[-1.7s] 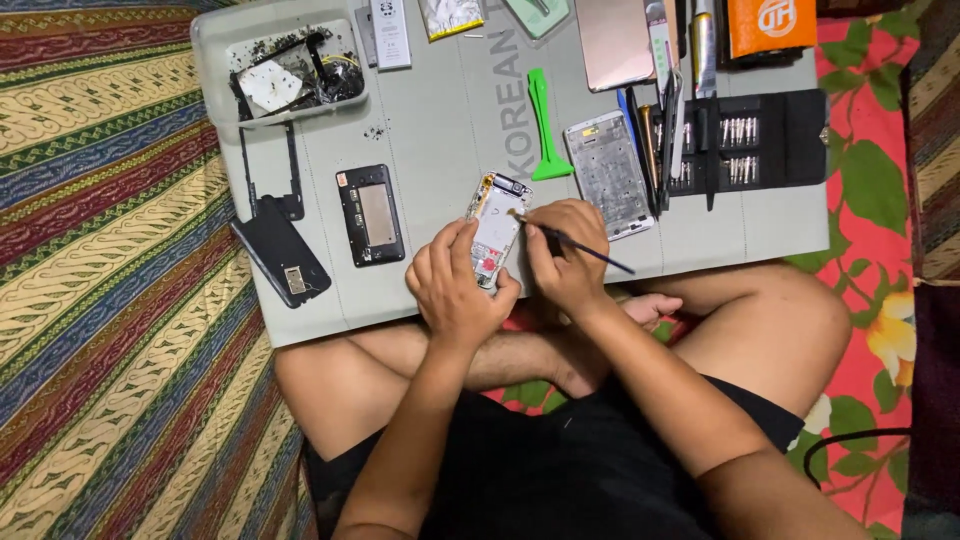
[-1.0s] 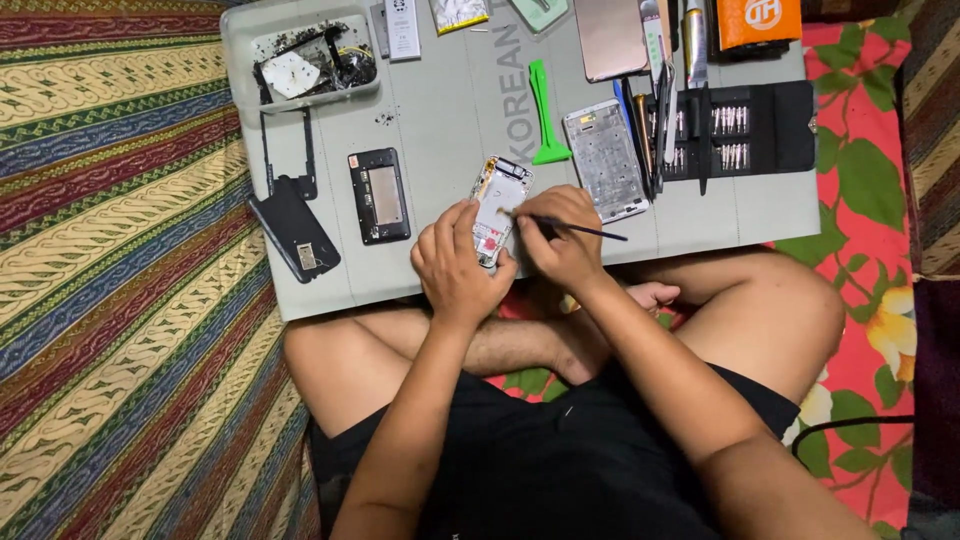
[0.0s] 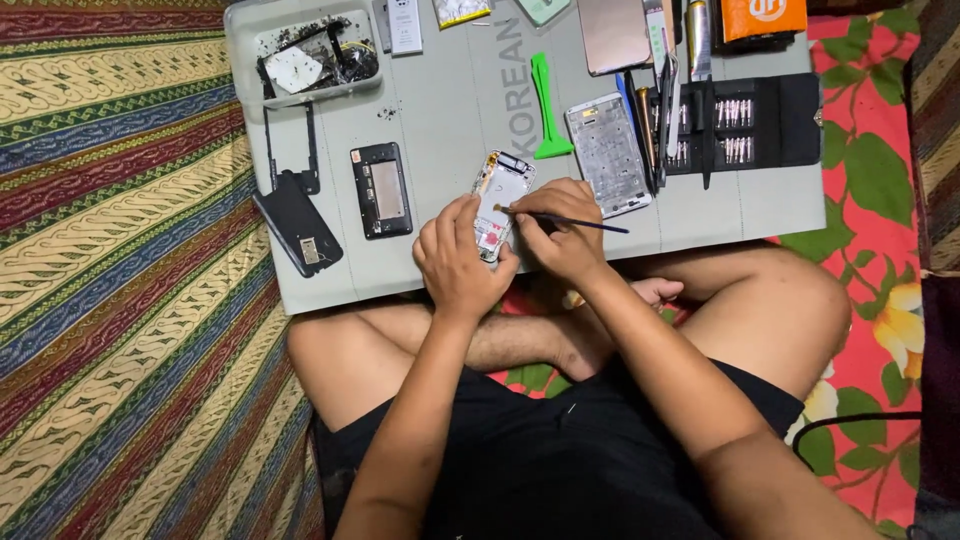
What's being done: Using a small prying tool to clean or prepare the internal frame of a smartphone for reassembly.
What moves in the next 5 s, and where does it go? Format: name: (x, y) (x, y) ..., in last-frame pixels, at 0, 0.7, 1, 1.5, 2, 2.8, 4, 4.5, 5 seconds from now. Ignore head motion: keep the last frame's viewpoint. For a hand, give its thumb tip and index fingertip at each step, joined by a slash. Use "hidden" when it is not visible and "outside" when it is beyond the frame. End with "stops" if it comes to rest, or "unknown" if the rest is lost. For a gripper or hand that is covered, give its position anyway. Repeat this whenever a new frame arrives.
thin dark-handled brush: (562, 219) (560, 224) (560, 227) (554, 227) (559, 224) (565, 223) (561, 215) (576, 201) (591, 193)
left hand: (507, 248)/(478, 197) (506, 249)/(479, 197) (506, 247)/(479, 196) (506, 247)/(479, 197) (507, 248)/(480, 197) (507, 248)/(480, 197) (507, 247)/(482, 198) (501, 233)/(492, 202) (516, 213)/(513, 217)
right hand: (517, 212)/(515, 210) (518, 211)/(512, 209) (518, 208)/(511, 207) (515, 214)/(507, 212) (516, 212)/(511, 210) (519, 211)/(515, 210) (510, 207)/(516, 207) (526, 199)/(527, 204) (531, 196)/(537, 214)

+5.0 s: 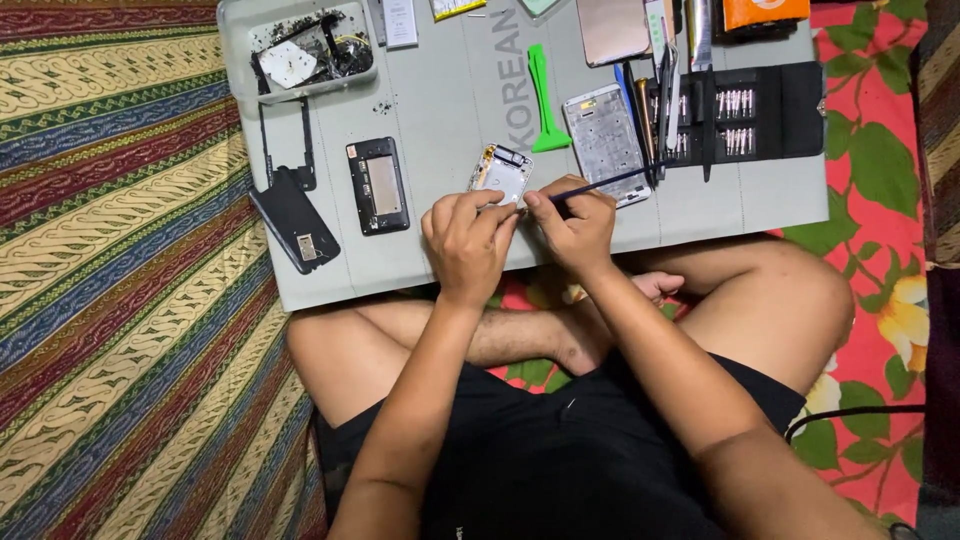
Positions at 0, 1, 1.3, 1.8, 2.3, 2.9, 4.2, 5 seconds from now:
thin dark-handled brush: (590, 186) (589, 192) (593, 193) (590, 204) (556, 226) (554, 228) (556, 193) (561, 174)
left hand: (515, 208)/(512, 211) (506, 203)/(501, 205) (506, 204)/(504, 204) (470, 216)/(462, 206) (504, 239)/(463, 202) (505, 234)/(465, 206) (506, 235)/(465, 211) (496, 229)/(469, 200)
right hand: (529, 190)/(536, 208) (532, 193)/(537, 209) (538, 193)/(541, 211) (534, 197)/(538, 211) (505, 213)/(509, 211) (502, 217)/(507, 217) (503, 205)/(508, 219) (536, 144)/(545, 123)

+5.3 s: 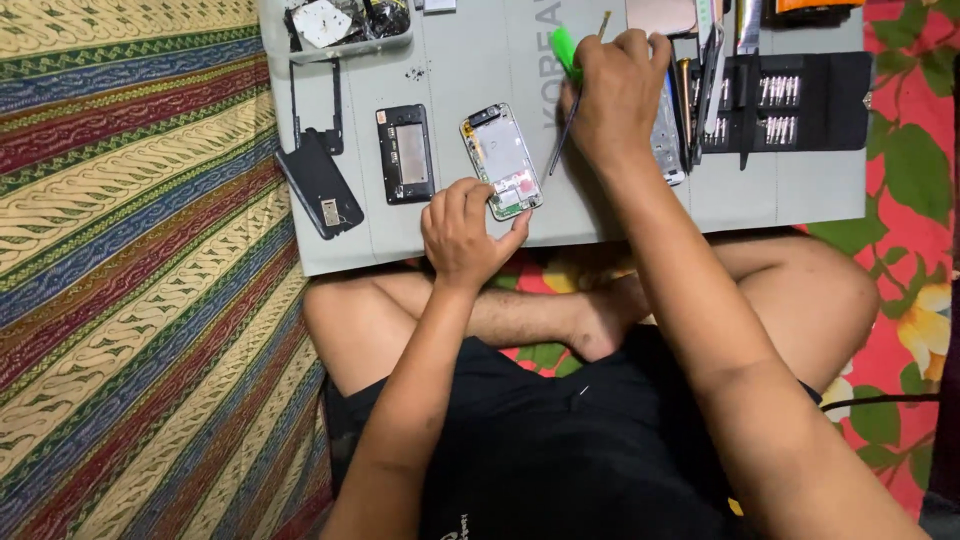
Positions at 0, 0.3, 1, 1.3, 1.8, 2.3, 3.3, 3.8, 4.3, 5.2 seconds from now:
thin dark-handled brush: (574, 102) (618, 142) (611, 193) (611, 192) (605, 197) (603, 192) (595, 198) (589, 198) (586, 200) (570, 218)
green plastic pry tool: (569, 63) (568, 119) (562, 177) (562, 176) (562, 178) (561, 175) (557, 179) (554, 178) (551, 179) (549, 198)
right hand: (575, 81)/(582, 70) (570, 129)/(588, 87) (557, 175)/(582, 164) (558, 172)/(584, 165) (559, 177)/(584, 168) (557, 168)/(579, 163) (548, 174)/(574, 169) (545, 172)/(571, 168) (539, 174)/(562, 172) (527, 193)/(546, 195)

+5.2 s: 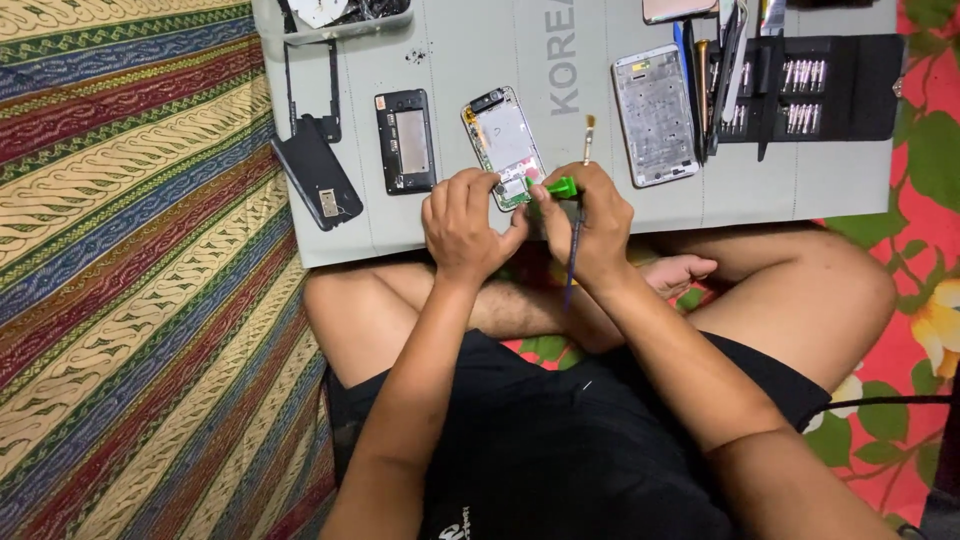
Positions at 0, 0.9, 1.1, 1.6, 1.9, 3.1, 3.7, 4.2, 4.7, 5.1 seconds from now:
thin dark-handled brush: (579, 210) (598, 194) (592, 193) (592, 194) (591, 194) (619, 188) (598, 197) (597, 199) (605, 147) (643, 174)
green plastic pry tool: (558, 189) (563, 173) (560, 174) (561, 170) (561, 170) (577, 167) (561, 173) (560, 175) (586, 128) (570, 105)
left hand: (527, 202)/(497, 178) (529, 204)/(498, 180) (528, 205)/(499, 181) (530, 203)/(499, 179) (530, 204)/(499, 180) (528, 203)/(498, 179) (513, 204)/(500, 176) stops
right hand: (535, 184)/(555, 186) (553, 165)/(575, 165) (548, 166)/(573, 165) (548, 166)/(571, 163) (547, 166)/(570, 162) (572, 158)/(594, 155) (558, 167)/(581, 164) (558, 170)/(581, 167) (579, 131)/(584, 97) (604, 134)/(584, 90)

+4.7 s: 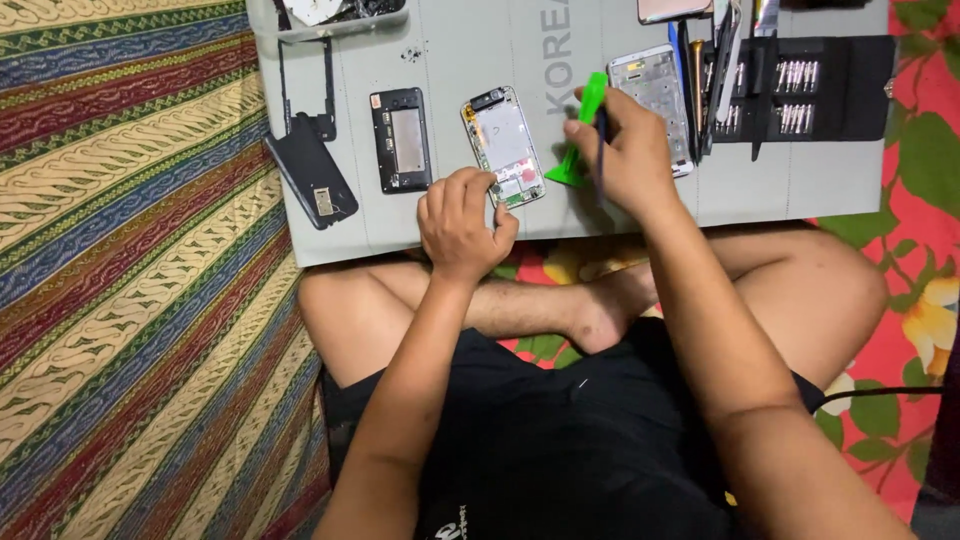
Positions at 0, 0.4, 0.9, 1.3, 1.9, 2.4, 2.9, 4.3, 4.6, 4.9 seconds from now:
thin dark-handled brush: (602, 147) (639, 173) (634, 182) (624, 190) (624, 190) (625, 183) (611, 186) (611, 178) stops
green plastic pry tool: (582, 127) (567, 106) stops
left hand: (502, 204)/(490, 172) (502, 203)/(489, 172) (524, 201)/(493, 179) stops
right hand: (575, 131)/(580, 96) (600, 133)/(580, 90) (571, 187)/(564, 182) (564, 183)/(557, 187) (566, 183)/(560, 189) (565, 186)/(559, 183) (553, 191)/(552, 191) stops

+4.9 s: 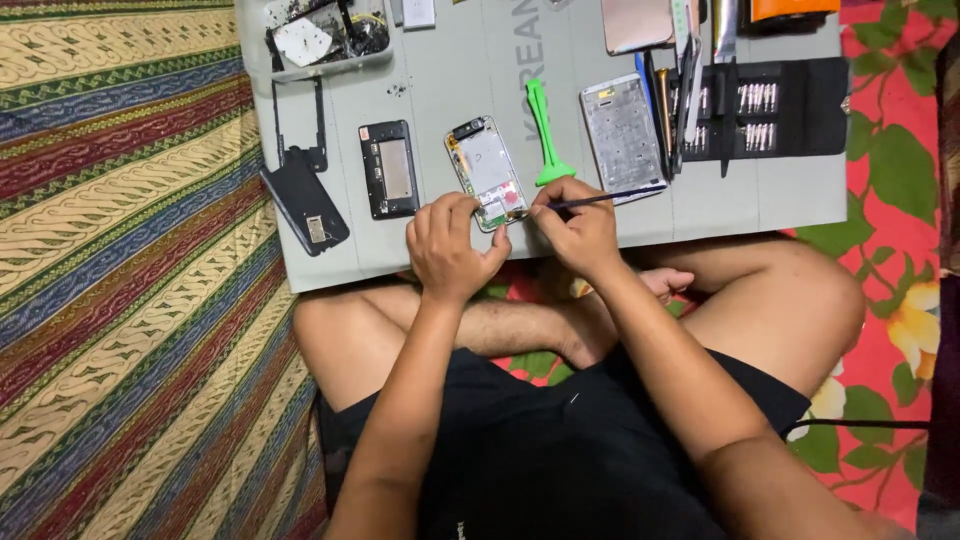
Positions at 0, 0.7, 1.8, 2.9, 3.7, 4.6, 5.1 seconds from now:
right hand: (534, 209)/(538, 212) (532, 205)/(536, 211) (532, 202)/(536, 212) (532, 199)/(536, 212) (530, 201)/(536, 216) (535, 195)/(537, 211) (543, 191)/(537, 203)

